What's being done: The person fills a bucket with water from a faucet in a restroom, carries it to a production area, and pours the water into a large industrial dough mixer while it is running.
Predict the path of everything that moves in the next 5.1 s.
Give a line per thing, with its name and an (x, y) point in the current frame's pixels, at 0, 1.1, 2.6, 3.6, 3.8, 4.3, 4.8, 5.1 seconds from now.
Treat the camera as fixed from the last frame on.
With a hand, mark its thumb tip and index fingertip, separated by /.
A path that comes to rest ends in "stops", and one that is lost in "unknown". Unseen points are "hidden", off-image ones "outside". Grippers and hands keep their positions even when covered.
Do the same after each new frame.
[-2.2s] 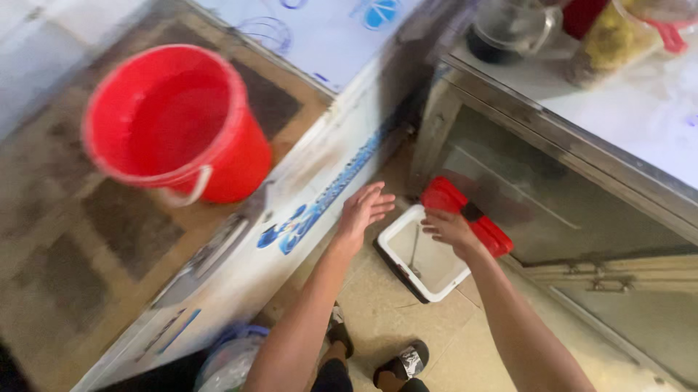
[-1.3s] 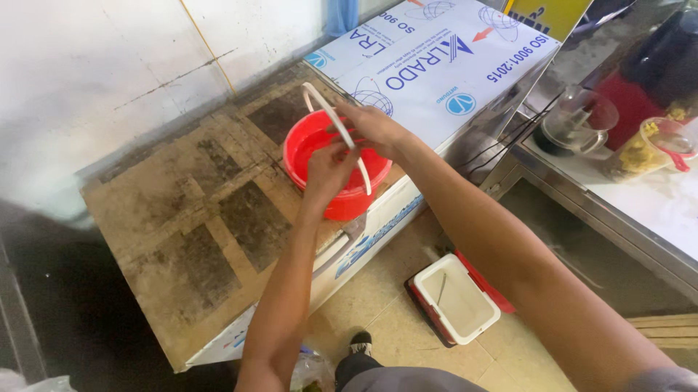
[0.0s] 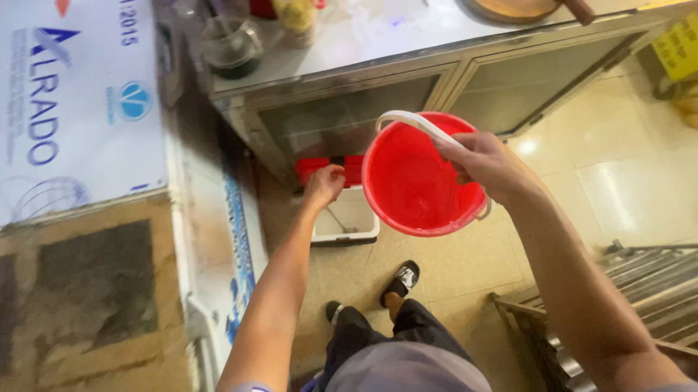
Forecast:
red bucket with white handle: (425, 174) (633, 159) outside outside outside outside outside hidden
left hand: (341, 176)/(341, 170) (578, 140)/(576, 149) outside outside outside unknown
right hand: (436, 140)/(435, 161) outside outside outside unknown

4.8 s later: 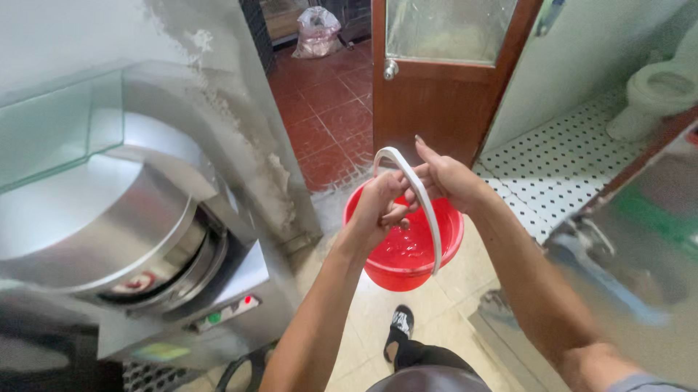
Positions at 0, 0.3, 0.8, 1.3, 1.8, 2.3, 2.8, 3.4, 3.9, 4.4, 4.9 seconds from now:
red bucket with white handle: (402, 232) (381, 150) (350, 76) (327, 36) (346, 34) (387, 91) (400, 125) (406, 123) (408, 117) stops
left hand: (397, 183)/(418, 178) (364, 83)/(377, 83) (329, 1)/(340, 6) outside outside outside outside/(378, 5) (377, 8)/(378, 17) (373, 5)/(374, 14) (352, 1)/(350, 8) outside
right hand: (423, 141)/(403, 186) (380, 58)/(368, 93) outside/(338, 21) outside outside (383, 30)/(378, 37) (401, 71)/(398, 74) (406, 68)/(403, 70) (389, 61)/(393, 67) (352, 39)/(356, 45) outside

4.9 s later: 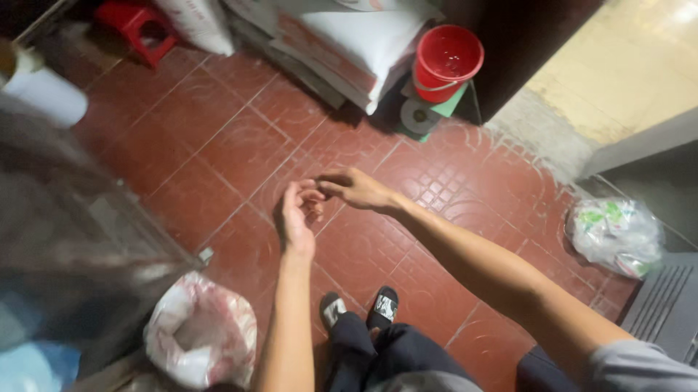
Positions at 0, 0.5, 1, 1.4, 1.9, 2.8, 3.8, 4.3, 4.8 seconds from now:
clear plastic measuring jug: hidden hidden hidden hidden outside (309, 183) (467, 80) (486, 62) (495, 50)
left hand: (288, 183)/(307, 184) outside outside outside outside (292, 201)/(291, 202) (445, 92)/(440, 88) (423, 87)/(424, 92) (413, 103)/(414, 110)
right hand: (320, 184)/(310, 179) outside outside outside outside (333, 184)/(327, 181) (479, 105)/(469, 112) (493, 59)/(493, 69) (489, 49)/(493, 51)

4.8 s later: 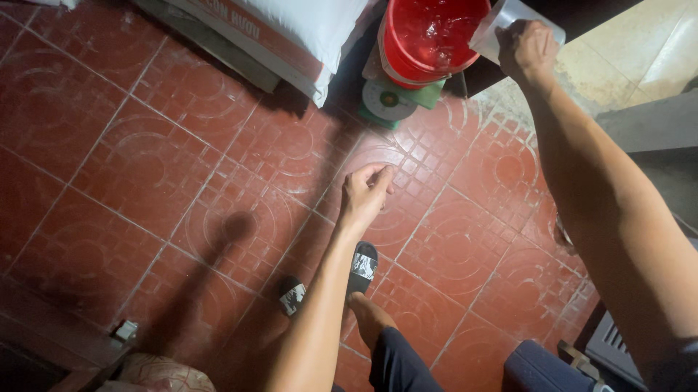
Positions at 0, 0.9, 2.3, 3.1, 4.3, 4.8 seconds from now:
clear plastic measuring jug: (513, 33) (510, 27) outside outside outside outside
left hand: (391, 169)/(393, 175) (392, 199)/(402, 202) outside outside outside outside
right hand: (504, 32)/(510, 34) (509, 36)/(506, 48) outside outside outside outside

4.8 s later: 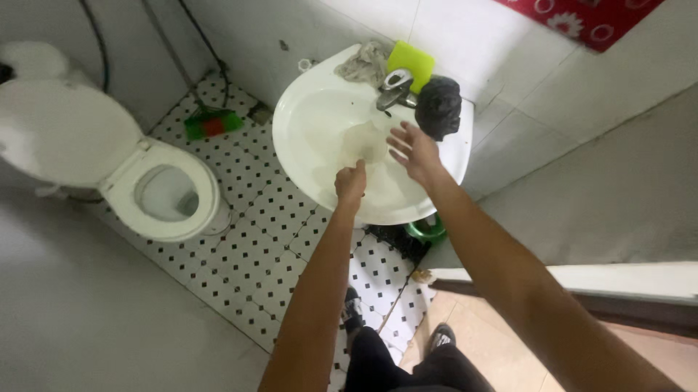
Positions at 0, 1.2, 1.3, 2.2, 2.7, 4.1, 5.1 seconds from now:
clear plastic measuring jug: (363, 146) (374, 133) stops
left hand: (361, 159)/(364, 180) (372, 146)/(373, 163) stops
right hand: (410, 126)/(401, 122) (390, 143)/(400, 137) (386, 143)/(395, 135) stops

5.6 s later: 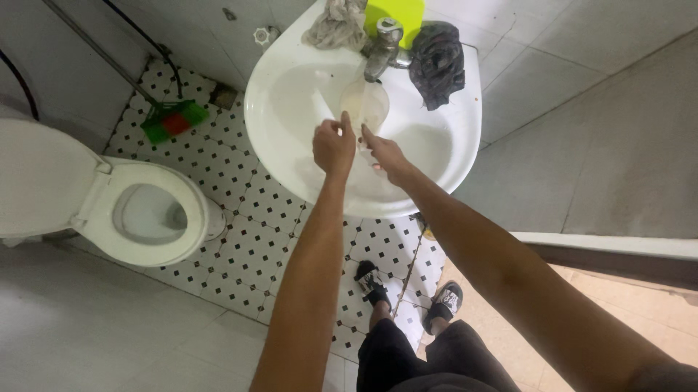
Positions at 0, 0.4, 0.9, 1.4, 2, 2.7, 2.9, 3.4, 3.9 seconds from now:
clear plastic measuring jug: (364, 108) (367, 109) (365, 110) (365, 110) (366, 111) (368, 117) (376, 124) (503, 247) outside
left hand: (350, 116)/(343, 130) (348, 80)/(356, 48) (360, 76)/(378, 22) (356, 76)/(380, 25) (356, 76)/(380, 25) (359, 93)/(375, 49) (365, 73)/(361, 45) (579, 230)/(587, 242) outside
right hand: (366, 128)/(360, 144) (370, 124)/(366, 141) (368, 125)/(367, 139) (373, 126)/(370, 138) (377, 126)/(374, 138) (383, 136)/(380, 147) (395, 143)/(388, 152) (537, 270)/(519, 271) outside

